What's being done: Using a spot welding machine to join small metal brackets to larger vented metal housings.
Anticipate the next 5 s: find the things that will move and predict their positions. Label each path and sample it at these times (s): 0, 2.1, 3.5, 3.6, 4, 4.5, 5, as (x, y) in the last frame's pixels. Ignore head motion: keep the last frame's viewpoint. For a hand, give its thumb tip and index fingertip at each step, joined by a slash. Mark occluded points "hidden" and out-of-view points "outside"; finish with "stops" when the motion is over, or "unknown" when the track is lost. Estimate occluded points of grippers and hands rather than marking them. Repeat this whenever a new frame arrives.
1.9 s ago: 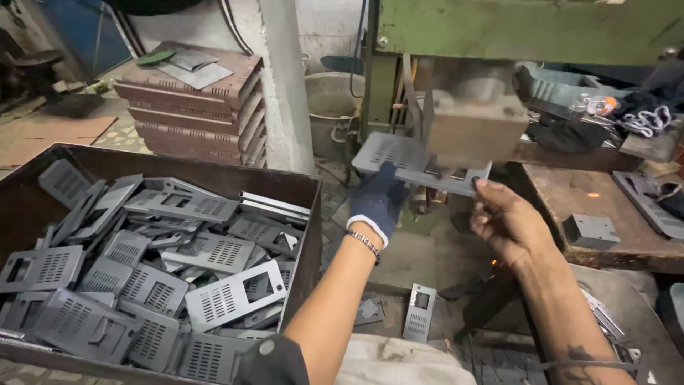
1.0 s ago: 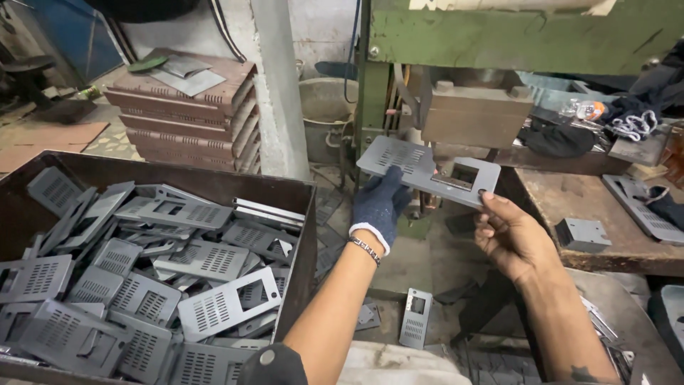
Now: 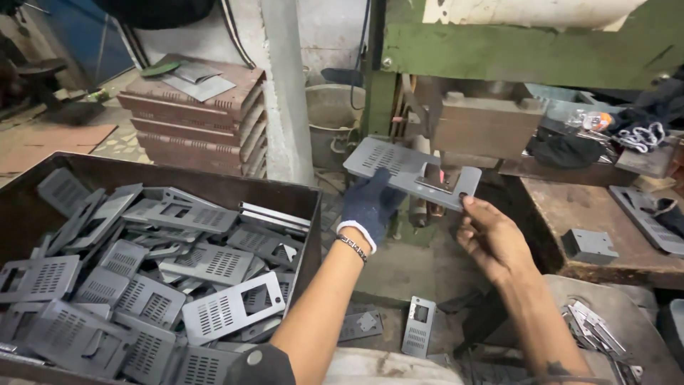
gray vented metal housing: (411, 173) (391, 327) (390, 329) (391, 330) (394, 319) (442, 273) (445, 291)
small square metal plate: hidden hidden hidden hidden hidden (439, 295) (438, 314)
small metal hinge bracket: (435, 186) (370, 353) (376, 341) (376, 342) (381, 332) (398, 317) (418, 300)
left hand: (383, 173)/(385, 168) (349, 384)/(359, 355) (367, 360)/(373, 339) (368, 361)/(374, 339) (372, 349)/(380, 324) (405, 299)/(419, 284) (407, 316)/(421, 297)
right hand: (470, 202)/(468, 205) (596, 239)/(649, 230) outside/(612, 377) outside/(613, 375) (593, 376)/(638, 368) (447, 328)/(461, 273) (464, 296)/(456, 289)

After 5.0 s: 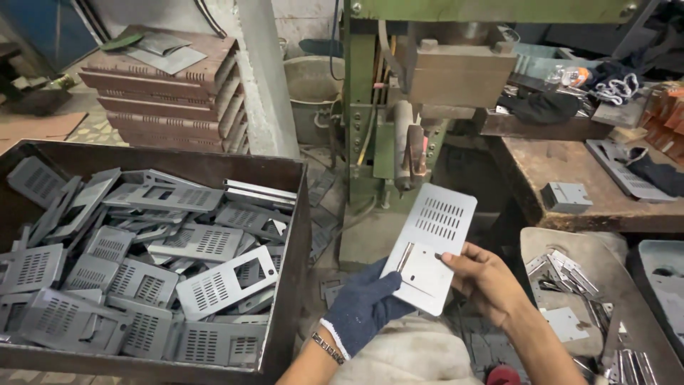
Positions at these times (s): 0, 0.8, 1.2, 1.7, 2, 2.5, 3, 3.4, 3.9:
gray vented metal housing: (430, 248) (426, 238) (428, 237) (430, 235) (445, 222) (446, 158) (438, 166) (442, 152) (439, 163)
small square metal plate: (424, 269) (411, 258) (413, 257) (416, 255) (430, 242) (438, 166) stops
small metal hinge bracket: (404, 259) (394, 243) (397, 242) (400, 240) (412, 226) (418, 156) (416, 154) (415, 152) hidden
left hand: (393, 273)/(407, 255) (386, 258)/(392, 250) (388, 258)/(393, 250) (390, 256)/(396, 248) (403, 243)/(408, 235) (416, 166)/(423, 166) (410, 166)/(417, 169) (409, 164)/(417, 165) (413, 160)/(420, 160)
right hand: (448, 252)/(441, 247) (438, 250)/(437, 248) (441, 248)/(439, 247) (443, 247)/(442, 246) (459, 236)/(458, 231) (465, 154)/(458, 150) (462, 154)/(461, 151) (461, 150)/(454, 147) (462, 146)/(457, 146)

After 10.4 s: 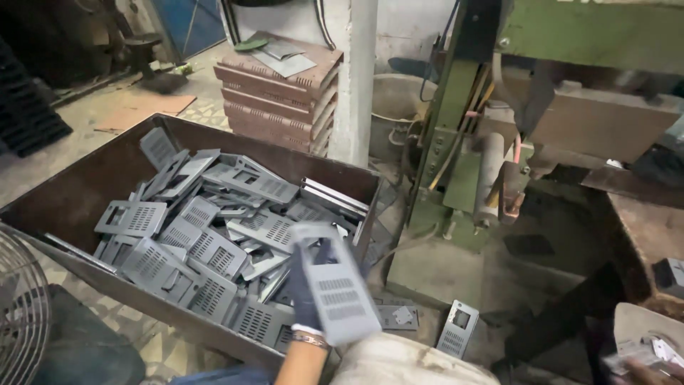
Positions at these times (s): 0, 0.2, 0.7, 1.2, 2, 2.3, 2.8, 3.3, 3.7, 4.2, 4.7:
gray vented metal housing: (333, 283) (429, 292) (474, 293) (470, 258) (463, 222) (464, 210) (473, 205) (487, 197) (495, 164) (491, 172) (496, 170)
small metal hinge bracket: (633, 357) (527, 304) (493, 261) (497, 265) (490, 245) (494, 235) (508, 225) (524, 219) (530, 179) stops
left hand: (315, 239)/(335, 237) (441, 275)/(415, 234) (514, 300)/(470, 227) (508, 300)/(505, 223) (459, 243)/(464, 240) (460, 235)/(462, 229) (461, 223)/(466, 218) (473, 219)/(477, 221) (492, 176)/(492, 181) (485, 180)/(484, 177) (457, 174)/(454, 169)
right hand: (631, 346)/(630, 346) (536, 310)/(534, 306) (506, 279)/(496, 260) (522, 279)/(514, 281) (524, 271)/(517, 265) (532, 264)/(525, 257) (550, 253)/(543, 250) (567, 246)/(559, 245) (570, 198)/(567, 199) (568, 198)/(557, 197) (571, 198)/(567, 198)

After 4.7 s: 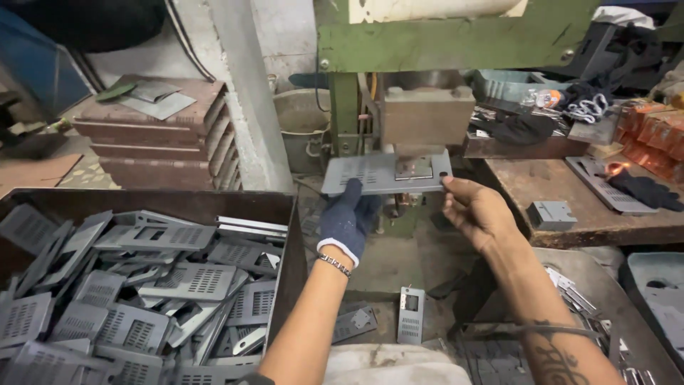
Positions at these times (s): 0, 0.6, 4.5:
gray vented metal housing: (387, 172) (394, 173) (349, 259)
small metal hinge bracket: (414, 176) (428, 177) (334, 270)
left hand: (355, 184)/(353, 179) (362, 179)/(361, 175) (323, 282)/(336, 275)
right hand: (450, 181)/(448, 181) (462, 182)/(458, 186) (556, 378)/(561, 357)

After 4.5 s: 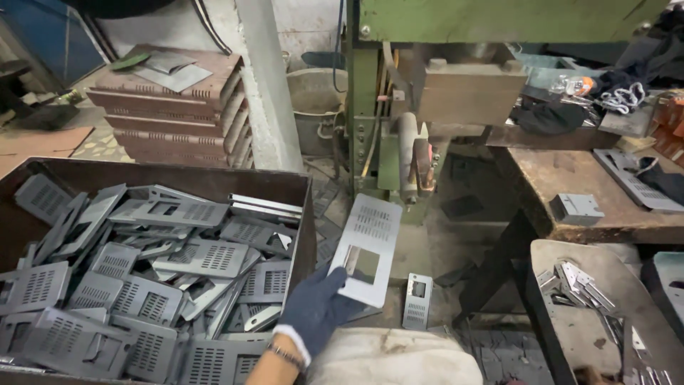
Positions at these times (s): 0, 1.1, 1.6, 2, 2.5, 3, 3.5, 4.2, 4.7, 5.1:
gray vented metal housing: (366, 249) (432, 250) (432, 258) (430, 258) (429, 257) (438, 256) (467, 199) (445, 187) (444, 178) (446, 186)
small square metal plate: hidden (432, 271) (426, 281) (423, 281) (424, 280) (432, 278) (464, 215) (449, 186) stops
small metal hinge bracket: (351, 260) (409, 262) (405, 270) (402, 270) (402, 269) (411, 266) (439, 204) (425, 181) stops
left hand: (339, 271)/(352, 265) (405, 283)/(416, 272) (400, 289)/(412, 278) (398, 290)/(407, 279) (398, 289)/(406, 278) (407, 284)/(414, 274) (438, 227)/(446, 219) (432, 198)/(437, 193) (428, 199)/(430, 188) (431, 197)/(430, 187)
right hand: (569, 377)/(575, 357) (451, 289)/(437, 275) (452, 266)/(447, 261) (449, 270)/(447, 262) (448, 268)/(446, 261) (457, 266)/(453, 259) (492, 201)/(492, 199) (473, 167)/(469, 165) (467, 163)/(464, 166) (475, 162)/(471, 157)

